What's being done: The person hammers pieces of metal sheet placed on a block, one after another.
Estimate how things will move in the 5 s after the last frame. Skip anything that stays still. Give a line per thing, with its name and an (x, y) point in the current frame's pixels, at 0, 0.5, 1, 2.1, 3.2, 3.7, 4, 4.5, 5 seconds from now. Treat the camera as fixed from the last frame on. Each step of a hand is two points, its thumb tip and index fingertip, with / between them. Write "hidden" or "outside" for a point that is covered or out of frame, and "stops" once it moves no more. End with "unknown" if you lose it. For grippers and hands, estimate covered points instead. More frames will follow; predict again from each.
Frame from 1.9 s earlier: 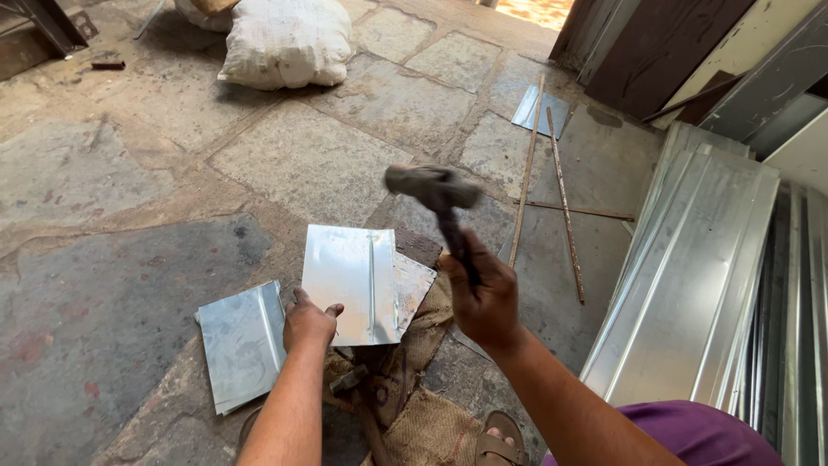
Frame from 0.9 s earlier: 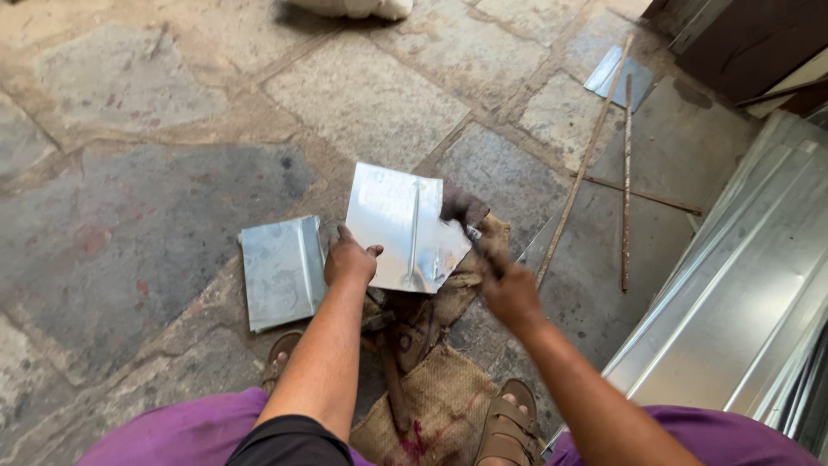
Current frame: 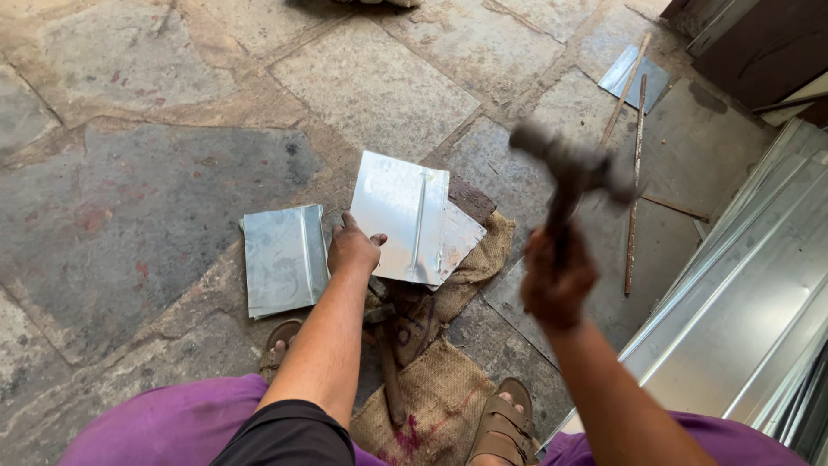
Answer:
ball-peen hammer with dark handle: (564, 197) (556, 154) (498, 204) (471, 247) (460, 277) (462, 280) (467, 276) (491, 233) (493, 233)
ridged rectangular metal sheet: (400, 217) (401, 217) (396, 215) (396, 214) (393, 214) (393, 214) (395, 219) (399, 241) (399, 244)
left hand: (384, 236)/(341, 213) (385, 235)/(343, 211) (382, 233)/(338, 211) (382, 231)/(338, 210) (382, 231)/(338, 212) (382, 231)/(339, 212) (382, 236)/(339, 213) (378, 257)/(343, 224) (375, 258)/(345, 224)
right hand: (532, 243)/(531, 227) (540, 223)/(543, 200) (505, 245)/(501, 236) (483, 277)/(485, 267) (478, 295)/(474, 283) (479, 307)/(477, 295) (481, 304)/(486, 295) (493, 256)/(492, 244) (494, 257)/(493, 248)

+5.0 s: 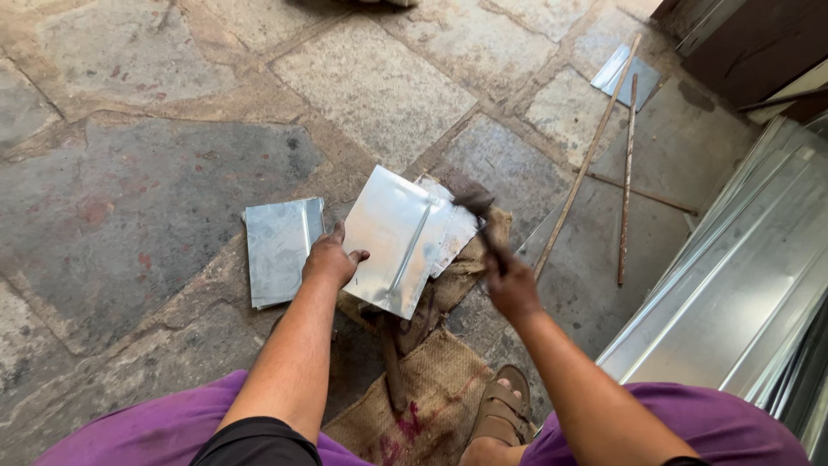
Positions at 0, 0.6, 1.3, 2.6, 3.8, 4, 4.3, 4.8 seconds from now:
ball-peen hammer with dark handle: (484, 228) (472, 221) (474, 223) (571, 153) (591, 148) (550, 165) (670, 171) (455, 218)
ridged rectangular metal sheet: (392, 241) (389, 249) (390, 247) (423, 235) (405, 232) (400, 226) (415, 235) (414, 234)
left hand: (369, 255)/(338, 221) (365, 259)/(335, 223) (366, 261)/(335, 225) (404, 224)/(395, 221) (372, 228)/(351, 238) (386, 224)/(342, 224) (398, 224)/(363, 215) (397, 224)/(359, 209)
right hand: (485, 251)/(484, 242) (482, 244)/(482, 246) (482, 250)/(485, 245) (554, 190)/(549, 200) (567, 191)/(566, 190) (541, 207)/(547, 198) (607, 230)/(615, 210) (476, 260)/(476, 238)

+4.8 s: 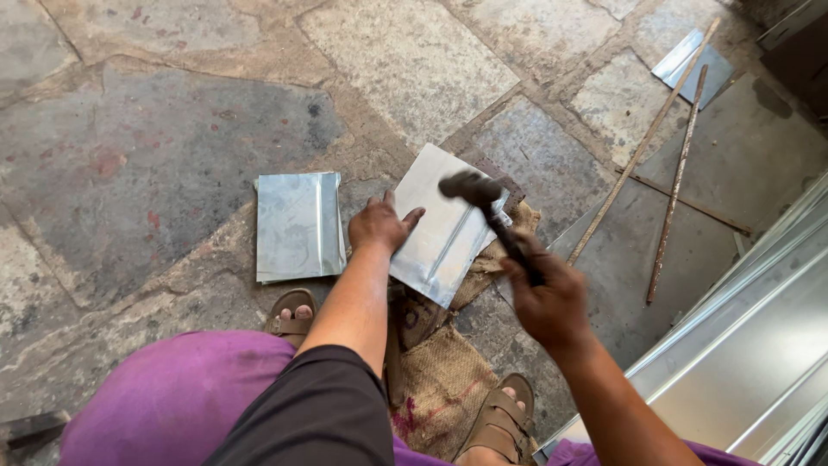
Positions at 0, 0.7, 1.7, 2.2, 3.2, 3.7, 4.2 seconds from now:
ball-peen hammer with dark handle: (492, 217) (599, 183) (515, 191) (495, 204) (489, 223) (598, 193) (627, 150)
ridged rectangular metal sheet: (441, 224) (439, 231) (432, 243) (432, 243) stops
left hand: (425, 211)/(386, 190) (420, 218)/(384, 193) (415, 227)/(381, 202) stops
right hand: (509, 267)/(512, 242) (554, 247)/(569, 222) (522, 234)/(526, 215) (507, 240)/(508, 229) (508, 242)/(511, 225) (557, 229)/(565, 204) (577, 215)/(592, 186)

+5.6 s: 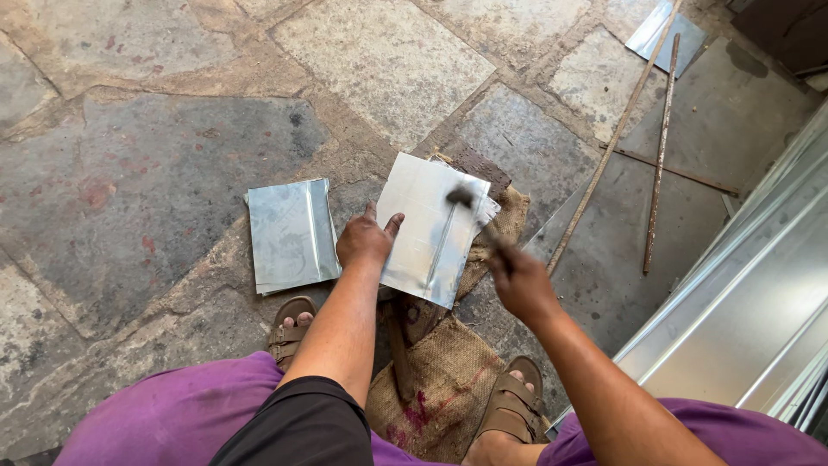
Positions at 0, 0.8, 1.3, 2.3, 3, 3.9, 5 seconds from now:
ball-peen hammer with dark handle: (481, 223) (494, 182) (469, 216) (558, 203) (488, 224) (503, 188) (574, 184)
ridged rectangular metal sheet: (428, 229) (424, 224) (423, 217) (421, 211) (414, 209) (414, 206) (421, 192)
left hand: (405, 219)/(370, 207) (400, 213)/(366, 216) (398, 208)/(366, 219) (392, 208)/(365, 221) (385, 213)/(363, 224) (381, 212)/(363, 222) (388, 188)/(382, 197)
right hand: (498, 245)/(498, 230) (508, 220)/(507, 207) (487, 247)/(485, 238) (526, 239)/(531, 216) (491, 249)/(496, 225) (509, 248)/(513, 221) (562, 219)/(570, 209)

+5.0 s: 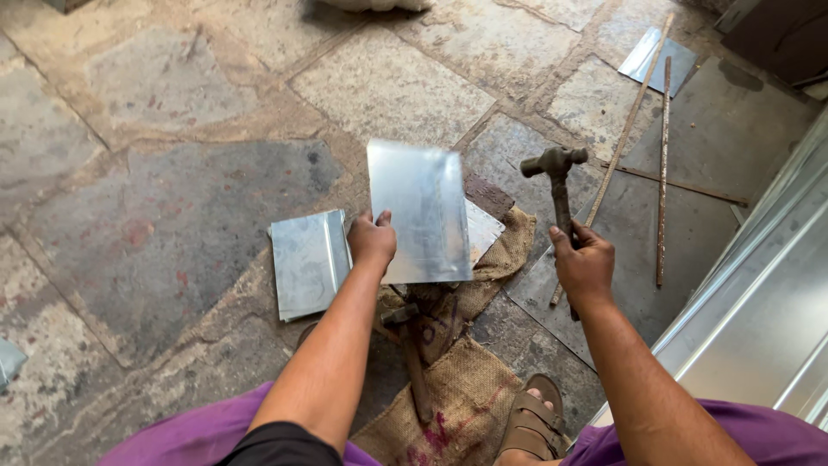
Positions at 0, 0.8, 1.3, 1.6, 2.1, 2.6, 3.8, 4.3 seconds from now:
ball-peen hammer with dark handle: (560, 197) (558, 177) (465, 258) (502, 219) (513, 190) (501, 169) (490, 226) (475, 223)
ridged rectangular metal sheet: (419, 214) (422, 249) (418, 240) (417, 239) (423, 248) (423, 249) (273, 225) outside
left hand: (387, 212)/(383, 220) (373, 246)/(367, 262) (399, 244)/(364, 243) (397, 242)/(364, 242) (400, 249)/(366, 242) (401, 252)/(363, 243) (209, 233)/(219, 239) (93, 272)/(99, 285)
right hand: (551, 230)/(559, 221) (552, 217)/(558, 207) (487, 279)/(486, 266) (502, 260)/(505, 242) (505, 238)/(511, 221) (497, 219)/(501, 198) (484, 243)/(492, 238) (469, 249)/(479, 241)

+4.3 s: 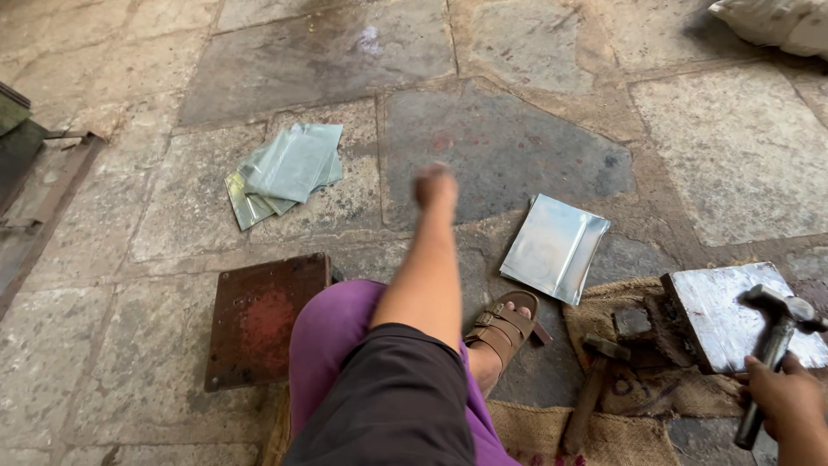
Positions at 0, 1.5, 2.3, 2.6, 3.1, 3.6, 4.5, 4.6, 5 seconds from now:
ball-peen hammer with dark handle: (774, 339) (764, 378) (764, 378) (764, 378) (759, 379) outside (751, 381) outside (812, 425)
ridged rectangular metal sheet: (554, 249) (574, 231) (659, 218) (671, 246) (692, 263) (710, 265) stops
left hand: (436, 160)/(428, 170) (564, 224)/(538, 226) (635, 197)/(614, 190) (642, 215)/(615, 204) (672, 241)/(641, 224) (695, 243)/(661, 228) stops
right hand: (745, 359)/(764, 362) outside outside outside (751, 395)/(756, 411) outside (769, 453)/(769, 440) outside (815, 440)/(805, 437)

